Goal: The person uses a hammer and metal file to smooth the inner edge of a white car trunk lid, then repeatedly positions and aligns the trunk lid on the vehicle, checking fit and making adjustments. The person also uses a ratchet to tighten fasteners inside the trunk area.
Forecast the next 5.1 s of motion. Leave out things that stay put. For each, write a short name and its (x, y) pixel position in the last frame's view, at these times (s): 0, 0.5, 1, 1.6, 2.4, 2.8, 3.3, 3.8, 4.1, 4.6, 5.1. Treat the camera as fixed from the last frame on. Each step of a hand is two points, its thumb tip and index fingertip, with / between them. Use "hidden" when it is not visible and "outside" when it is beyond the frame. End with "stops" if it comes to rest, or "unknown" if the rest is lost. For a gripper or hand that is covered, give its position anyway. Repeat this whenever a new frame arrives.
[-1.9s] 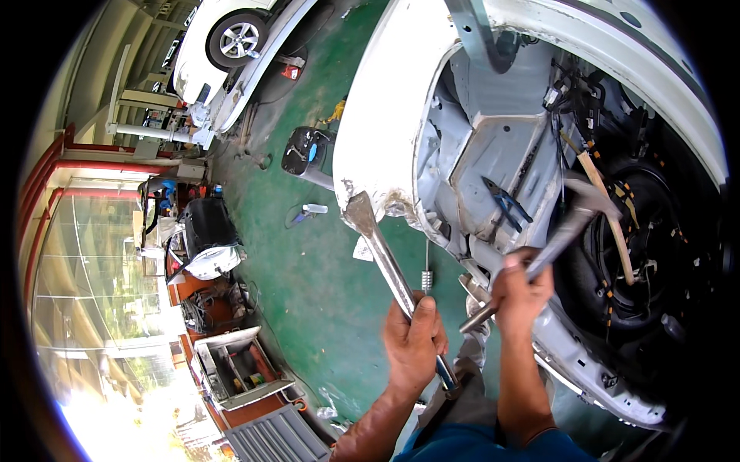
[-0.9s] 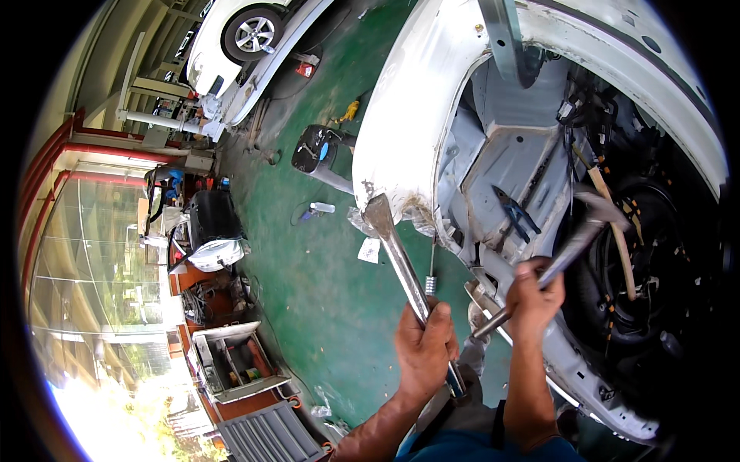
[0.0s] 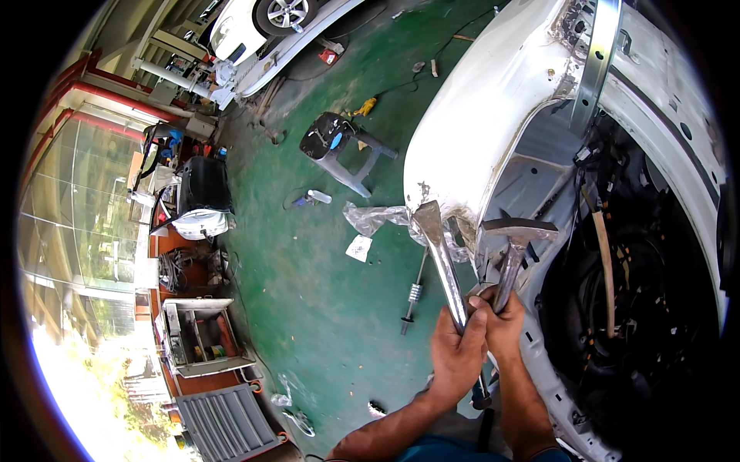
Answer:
metal body hammer: (509, 274) (546, 269) (548, 267) (555, 299) (502, 354) (481, 343) (468, 321) (436, 294) (427, 300) (451, 309) (480, 335)
flat steel chisel: (452, 295) (449, 299) (446, 298) (475, 314) (402, 351) (382, 358) (342, 310) (397, 178) stops
left hand: (481, 312)/(475, 317) (478, 311)/(470, 318) (475, 314)/(467, 321) (483, 347)/(470, 350) (407, 362)/(401, 366) (389, 362)/(383, 363) (356, 310)/(352, 317) (418, 186)/(407, 203) stops
right hand: (474, 300)/(483, 302) (509, 289)/(517, 291) (508, 288)/(516, 293) (520, 319)/(527, 321) (481, 363)/(493, 364) (466, 348)/(481, 339) (456, 324)/(449, 336) (422, 291)/(414, 294) (413, 298)/(410, 299) (437, 303)/(431, 313) (484, 325)/(461, 328)

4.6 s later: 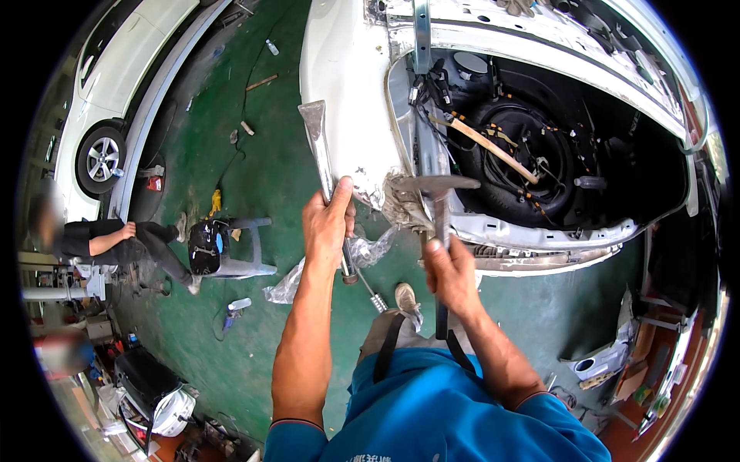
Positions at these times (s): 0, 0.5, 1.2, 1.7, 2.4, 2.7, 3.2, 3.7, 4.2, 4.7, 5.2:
metal body hammer: (442, 237) (476, 228) (426, 244) (443, 251) (433, 258) (453, 251) (449, 252) (388, 269) (469, 310) (553, 255) (538, 225)
flat steel chisel: (330, 194) (331, 192) (334, 193) (335, 193) (329, 192) (326, 195) (330, 194) (325, 194) (310, 262) (329, 324) (387, 305)
left hand: (347, 179)/(348, 201) (349, 177)/(348, 199) (352, 175)/(351, 196) (353, 174)/(354, 194) (343, 174)/(344, 198) (339, 176)/(339, 202) (340, 175)/(341, 202) (335, 175)/(335, 202) (321, 249)/(317, 264) (336, 308)/(335, 320) (397, 292)/(397, 307)
right hand: (431, 240)/(432, 257) (472, 219)/(460, 240) (412, 240)/(412, 256) (434, 245)/(431, 262) (423, 250)/(420, 266) (446, 245)/(437, 260) (440, 244)/(431, 261) (380, 274)/(388, 285) (458, 313)/(465, 318) (543, 257)/(550, 241) (533, 223)/(533, 224)

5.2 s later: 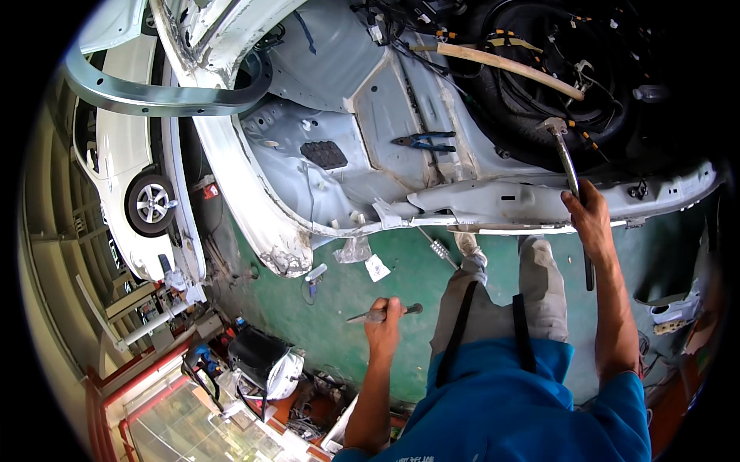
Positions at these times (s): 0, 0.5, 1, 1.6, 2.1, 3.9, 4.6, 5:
metal body hammer: (575, 191) (464, 277) (443, 256) (362, 266) (388, 261) (416, 267) (356, 283) (351, 290)
flat steel chisel: (384, 313) (305, 325) (233, 248) (234, 250) (234, 255) (238, 258) (237, 249) (234, 248)
left hand: (393, 299)/(397, 312) (304, 299)/(314, 310) (254, 218)/(247, 235) stops
right hand: (565, 192)/(569, 185) (446, 279)/(450, 269) (400, 271)/(405, 261) (351, 275)/(368, 270) (366, 269)/(381, 267) (393, 278)/(402, 276) (356, 286)/(370, 279) (345, 291)/(362, 283)

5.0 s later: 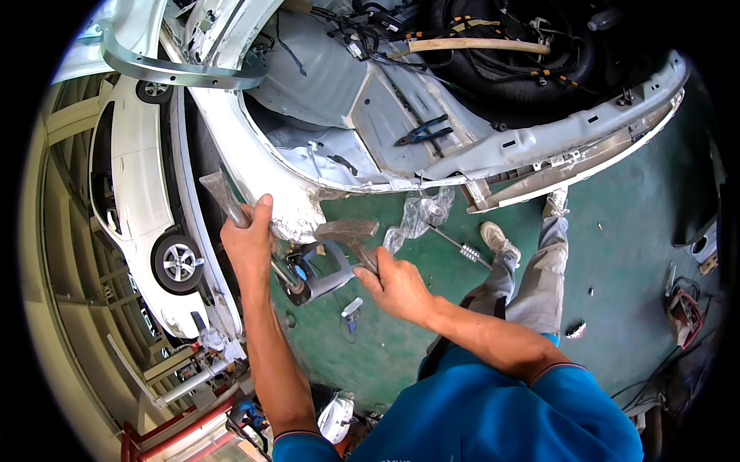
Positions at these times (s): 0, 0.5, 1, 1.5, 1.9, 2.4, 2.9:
metal body hammer: (372, 263) (380, 258) (516, 250) (613, 263) (614, 130) (570, 43) (539, 29)
flat steel chisel: (249, 233) (252, 234) (259, 214) (414, 299) (471, 350) (526, 369) (553, 372)
left hand: (266, 198)/(261, 224) (268, 198)/(262, 223) (268, 194)/(275, 209) (420, 280)/(420, 291) (484, 344)/(479, 353) (531, 344)/(528, 354) (554, 346)/(554, 358)
right hand: (365, 263)/(384, 256) (366, 267)/(387, 260) (511, 268)/(531, 259) (604, 274)/(615, 276) (613, 153)/(620, 159) (573, 58)/(580, 55) (555, 42)/(554, 32)

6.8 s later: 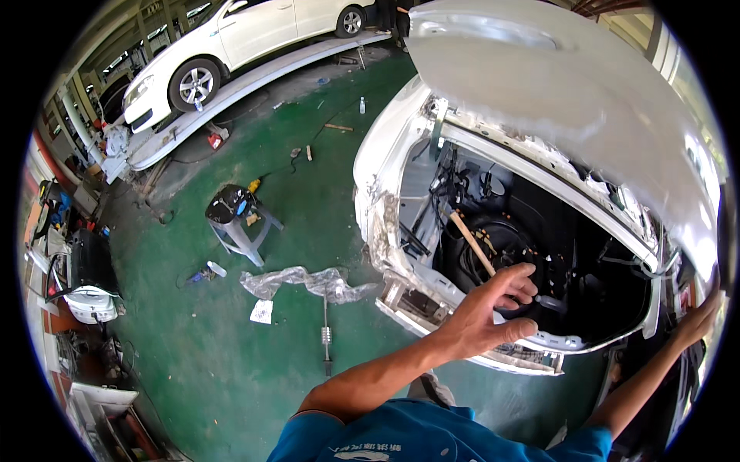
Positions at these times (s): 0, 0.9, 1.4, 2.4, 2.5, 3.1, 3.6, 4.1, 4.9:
car trunk lid: hidden (497, 239) (492, 231) (515, 234) (515, 234) (489, 245) (508, 263) stops
left hand: (533, 325)/(532, 266) (421, 334)/(423, 338) (395, 356)/(393, 356) (362, 353)/(361, 359) (364, 331)/(364, 337) (369, 181)/(356, 185) (401, 151)/(406, 136) (419, 131)/(419, 117) (417, 118)/(417, 109)

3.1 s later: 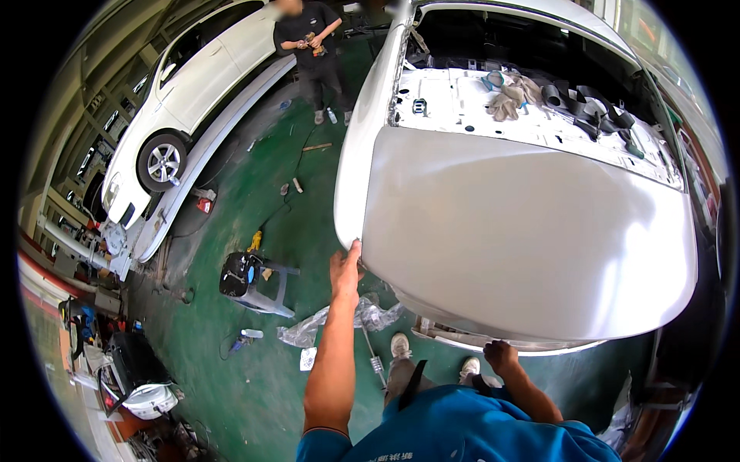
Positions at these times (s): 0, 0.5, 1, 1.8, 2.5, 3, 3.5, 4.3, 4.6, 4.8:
car trunk lid: (523, 237) (547, 244) (540, 244) (544, 249) (547, 245) (556, 241) (545, 234) (551, 227) stops
left hand: (366, 233)/(355, 235) (391, 181)/(391, 158) (404, 144)/(399, 125) (397, 127)/(394, 114) (402, 187)/(390, 163) (404, 186)/(391, 162) (401, 187)/(388, 163) (381, 249)/(391, 248) (386, 253)/(402, 256) (385, 255)/(407, 254)
right hand: (505, 341)/(499, 339) (514, 344)/(509, 333) (526, 339)/(517, 334) (528, 335)/(523, 327) (517, 329)/(512, 319) (502, 334)/(509, 323) (513, 329)/(508, 320) (524, 327)/(519, 318) stops

